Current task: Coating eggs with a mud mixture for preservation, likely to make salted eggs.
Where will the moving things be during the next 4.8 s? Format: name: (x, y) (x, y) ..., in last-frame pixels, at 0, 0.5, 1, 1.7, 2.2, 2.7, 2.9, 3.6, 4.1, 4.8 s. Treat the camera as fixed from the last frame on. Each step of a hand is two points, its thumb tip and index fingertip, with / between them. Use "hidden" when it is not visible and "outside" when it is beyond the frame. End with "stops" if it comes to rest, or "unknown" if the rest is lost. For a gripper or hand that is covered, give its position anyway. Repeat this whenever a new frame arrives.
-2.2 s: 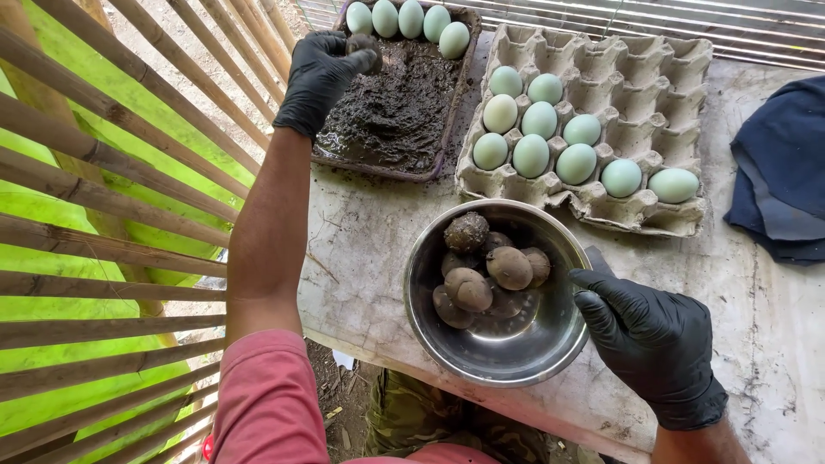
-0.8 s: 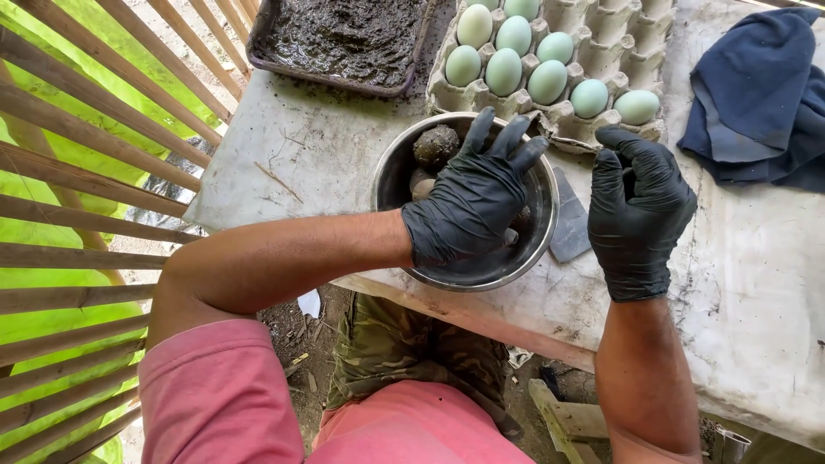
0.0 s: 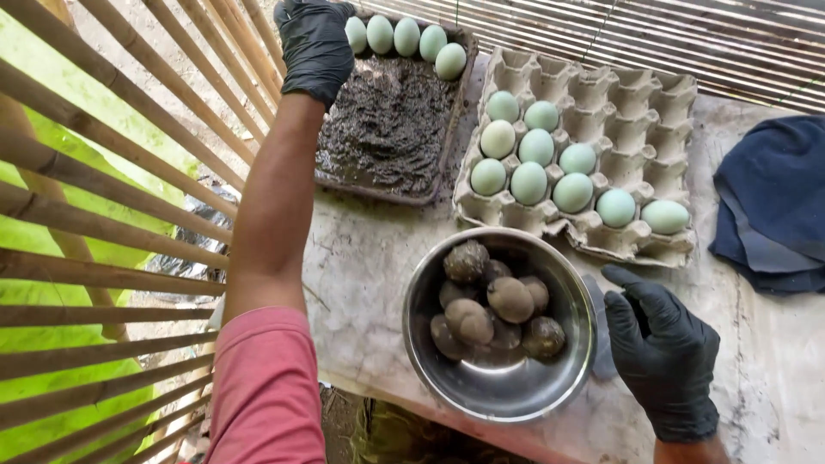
duck egg: (355, 35) (355, 50) (363, 67) (359, 99) (358, 79) (358, 53) (364, 52) (364, 60) (364, 66) (393, 71)
left hand: (350, 19)/(347, 23) (321, 7)/outside (368, 70)/(354, 66) (345, 103)/(356, 88) (362, 68)/(345, 34) (328, 44)/(334, 32) (363, 47)/(345, 27) (408, 52)/(375, 45) (335, 49)/(349, 36) (353, 75)/(382, 66)
right hand: (614, 293)/(615, 271) (613, 292)/(612, 271) (609, 292)/(610, 273) (609, 293)/(609, 275) (614, 296)/(613, 276) (609, 298)/(606, 277) (603, 299)/(604, 279) stops

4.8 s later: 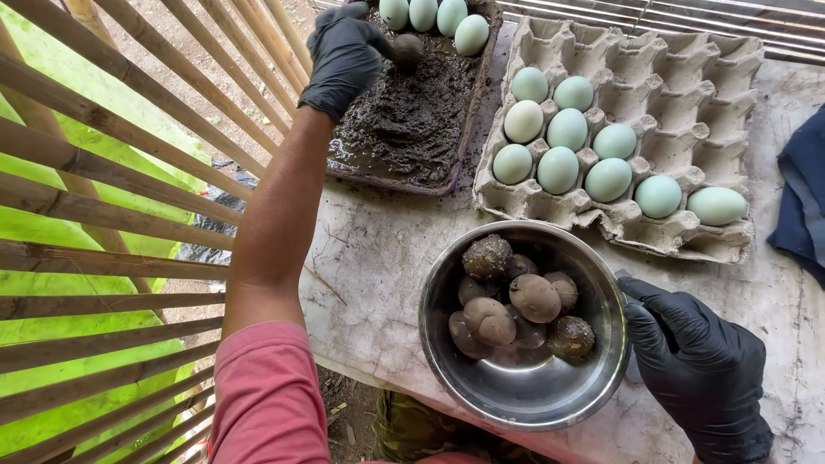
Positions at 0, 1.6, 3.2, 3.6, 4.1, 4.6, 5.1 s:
duck egg: (406, 50) hidden (370, 63) (370, 66) (393, 55) (395, 64) (397, 75)

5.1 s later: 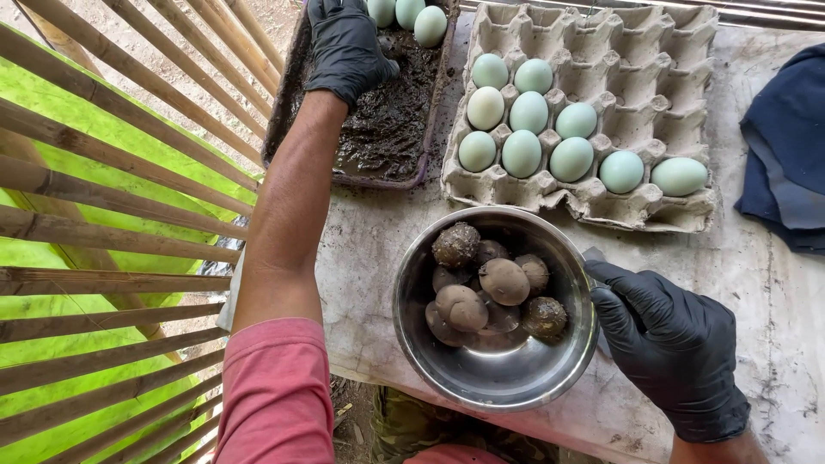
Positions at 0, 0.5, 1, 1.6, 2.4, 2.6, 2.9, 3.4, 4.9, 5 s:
duck egg: (360, 70) (361, 82) (466, 312) (528, 353) (494, 359) stops
duck egg: (356, 12) (356, 12) (356, 12) (356, 12) (356, 12) (356, 12) (352, 17) (360, 32) (365, 39) (366, 37)
left hand: (399, 65)/outside (359, 81)/(365, 92) (471, 341)/(464, 289) (530, 335)/(549, 306) unknown
right hand: (599, 289)/(597, 264) (597, 291)/(597, 266) (594, 282)/(589, 265) (596, 281)/(588, 268) (594, 286)/(591, 263) (603, 281)/(601, 256) (613, 275)/(609, 252) (616, 277)/(611, 254) (614, 286)/(607, 261) (614, 286)/(609, 261)

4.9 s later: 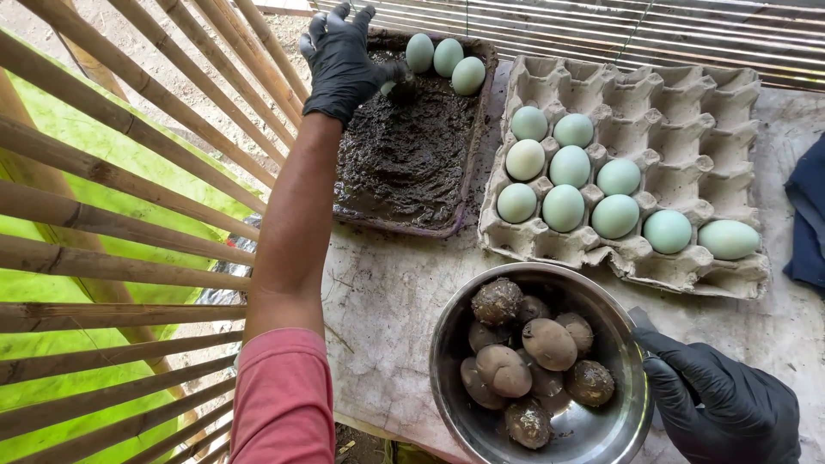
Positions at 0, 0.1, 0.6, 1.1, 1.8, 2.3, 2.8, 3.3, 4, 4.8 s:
duck egg: (397, 85) (399, 83) (386, 58) (364, 73) (374, 77) (402, 88) (413, 89) (398, 81) (372, 76) (364, 101)
left hand: (403, 78)/(373, 14) (413, 94)/(383, 15) (393, 51)/(369, 16) (361, 50)/(359, 36) (369, 79)/(370, 56) (395, 59)/(395, 70) (431, 90)/(420, 49) (405, 70)/(375, 29) (376, 72)/(365, 57) (348, 107)/(346, 89)
right hand: (657, 353)/(650, 325) (657, 352)/(652, 325) (660, 345)/(652, 322) (660, 349)/(650, 323) (660, 358)/(652, 333) (661, 361)/(649, 333) (664, 364)/(652, 338) (666, 363)/(651, 336) (663, 364)/(651, 338) (656, 377)/(644, 350)

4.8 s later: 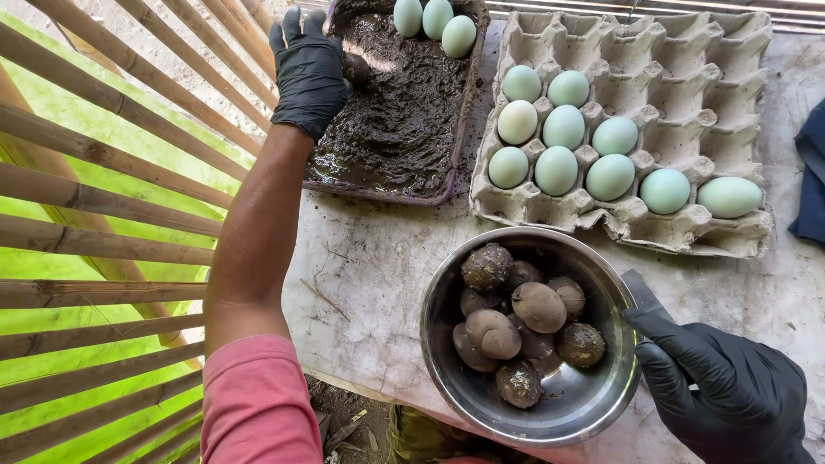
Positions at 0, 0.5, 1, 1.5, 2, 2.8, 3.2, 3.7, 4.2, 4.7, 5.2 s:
duck egg: (355, 70) (353, 68) (375, 68) (388, 66) (385, 63) (347, 58) (356, 75) (358, 85) (363, 83) (371, 84) (449, 244)
left hand: (340, 77)/(338, 58) (343, 57)/(324, 51) (367, 64)/(370, 49) (397, 69)/(371, 67) (398, 67)/(359, 40) (346, 39)/(336, 44) (349, 27)/(334, 64) (360, 105)/(358, 65) (363, 110)/(351, 80) (376, 93)/(364, 61) (465, 279)/(445, 231)
right hand: (650, 337)/(638, 311) (646, 341)/(638, 316) (638, 339)/(630, 314) (634, 339)/(627, 313) (634, 340)/(629, 316) (629, 344)/(621, 317) (629, 342)/(622, 317) (629, 342)/(626, 319) (634, 337)/(630, 317) (640, 335)/(635, 311) (635, 316)/(629, 300)

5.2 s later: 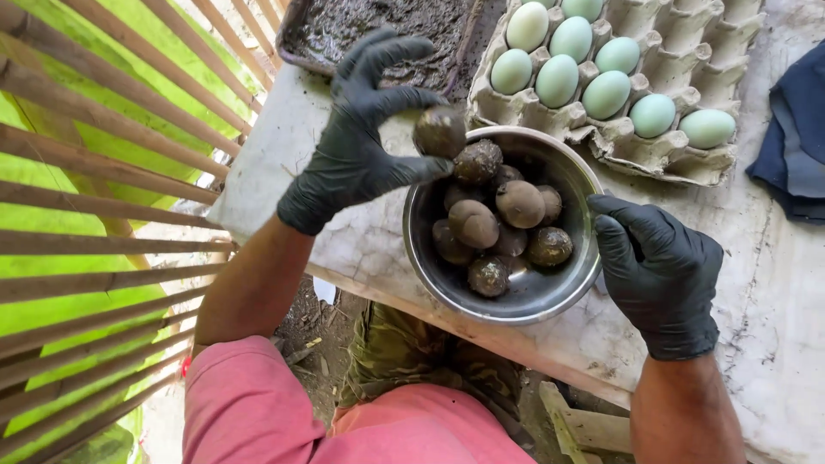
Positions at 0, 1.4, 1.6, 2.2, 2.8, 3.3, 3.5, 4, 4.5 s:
duck egg: (440, 133) (537, 270) (528, 273) (520, 277) stops
left hand: (453, 161)/(441, 105) (533, 296)/(558, 246) (541, 285)/(565, 247) outside outside outside outside outside outside
right hand: (603, 214)/(600, 201) (631, 199)/(624, 186) (631, 197)/(626, 182) (627, 204)/(626, 184) (618, 211)/(618, 188) (630, 185)/(619, 174) (623, 181)/(611, 172) (599, 201)/(596, 188) (598, 203)/(595, 189)

